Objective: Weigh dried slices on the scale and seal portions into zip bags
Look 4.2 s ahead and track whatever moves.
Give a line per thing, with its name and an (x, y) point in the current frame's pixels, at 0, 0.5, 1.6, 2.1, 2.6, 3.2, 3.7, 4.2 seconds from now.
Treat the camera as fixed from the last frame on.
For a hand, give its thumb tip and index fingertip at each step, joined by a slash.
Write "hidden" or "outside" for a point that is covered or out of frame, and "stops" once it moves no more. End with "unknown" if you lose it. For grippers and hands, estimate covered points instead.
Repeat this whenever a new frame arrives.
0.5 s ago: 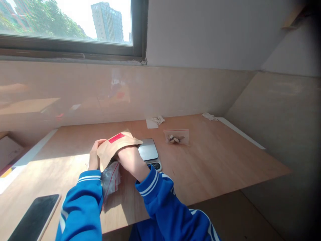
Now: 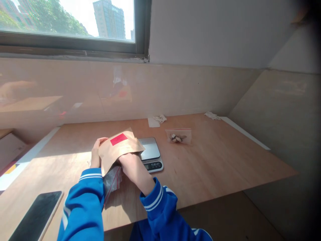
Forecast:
tan dried slice: hidden hidden hidden hidden (127, 176) (136, 192) (133, 195) (140, 152)
right hand: (121, 157)/(112, 158) (152, 148)/(156, 142) unknown

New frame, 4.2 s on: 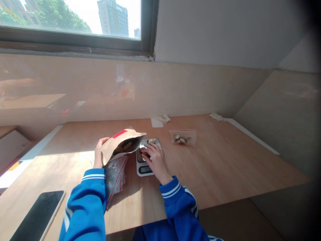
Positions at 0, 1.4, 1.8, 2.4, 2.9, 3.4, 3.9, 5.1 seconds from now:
brown dried slice: hidden hidden hidden hidden (129, 160) (131, 157) (161, 149) (157, 149)

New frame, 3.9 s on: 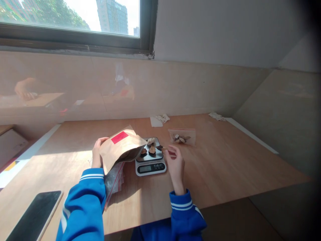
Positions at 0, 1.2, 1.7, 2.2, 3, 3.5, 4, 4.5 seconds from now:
brown paper pouch with red label: (120, 147) (122, 149) (121, 147) (117, 126) (112, 122) stops
broad tan dried slice: hidden hidden (140, 153) (152, 156) (151, 153) stops
left hand: (108, 145)/(108, 139) (106, 146)/(108, 140) (107, 145)/(108, 140) (112, 143)/(105, 140) (107, 140)/(97, 136) (97, 143)/(100, 144) (119, 180)/(121, 174) (122, 179)/(120, 176)

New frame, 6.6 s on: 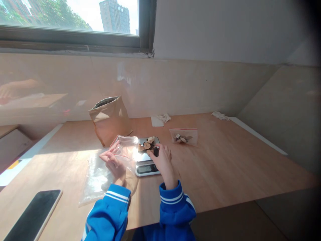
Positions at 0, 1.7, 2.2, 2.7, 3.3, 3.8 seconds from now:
right hand: (151, 151)/(156, 145) (144, 154)/(140, 152) (146, 154)/(140, 150) (145, 152)/(141, 151) (147, 149)/(143, 149) (147, 148)/(146, 146)

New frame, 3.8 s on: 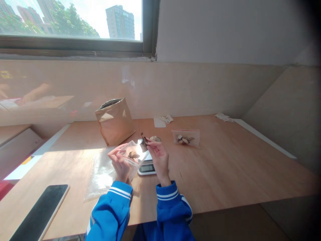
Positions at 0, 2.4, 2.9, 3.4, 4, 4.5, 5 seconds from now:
clear zip bag with red seal: (128, 156) hidden (127, 154) (125, 153) (135, 153) (139, 154) (143, 157)
right hand: (149, 147)/(148, 146) (151, 144)/(154, 140) (142, 153)/(140, 146) (132, 160)/(142, 144) (148, 153)/(146, 149) (155, 149)/(150, 144) (159, 148)/(154, 146)

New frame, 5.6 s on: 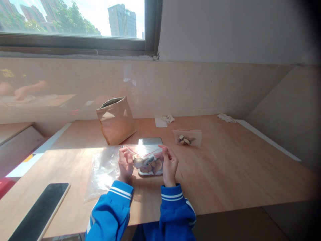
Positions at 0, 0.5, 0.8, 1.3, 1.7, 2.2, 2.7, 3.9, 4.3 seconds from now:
clear zip bag with red seal: (145, 160) (147, 160) (146, 160) (145, 161) (146, 160) (144, 157) (151, 157) (150, 156) (150, 158)
right hand: (165, 147)/(158, 147) (166, 148)/(159, 147) (166, 148)/(159, 146) (167, 147)/(162, 143) (169, 147)/(164, 142) (160, 147)/(156, 147) (170, 147)/(165, 149) (172, 150)/(166, 148) (171, 150)/(167, 150)

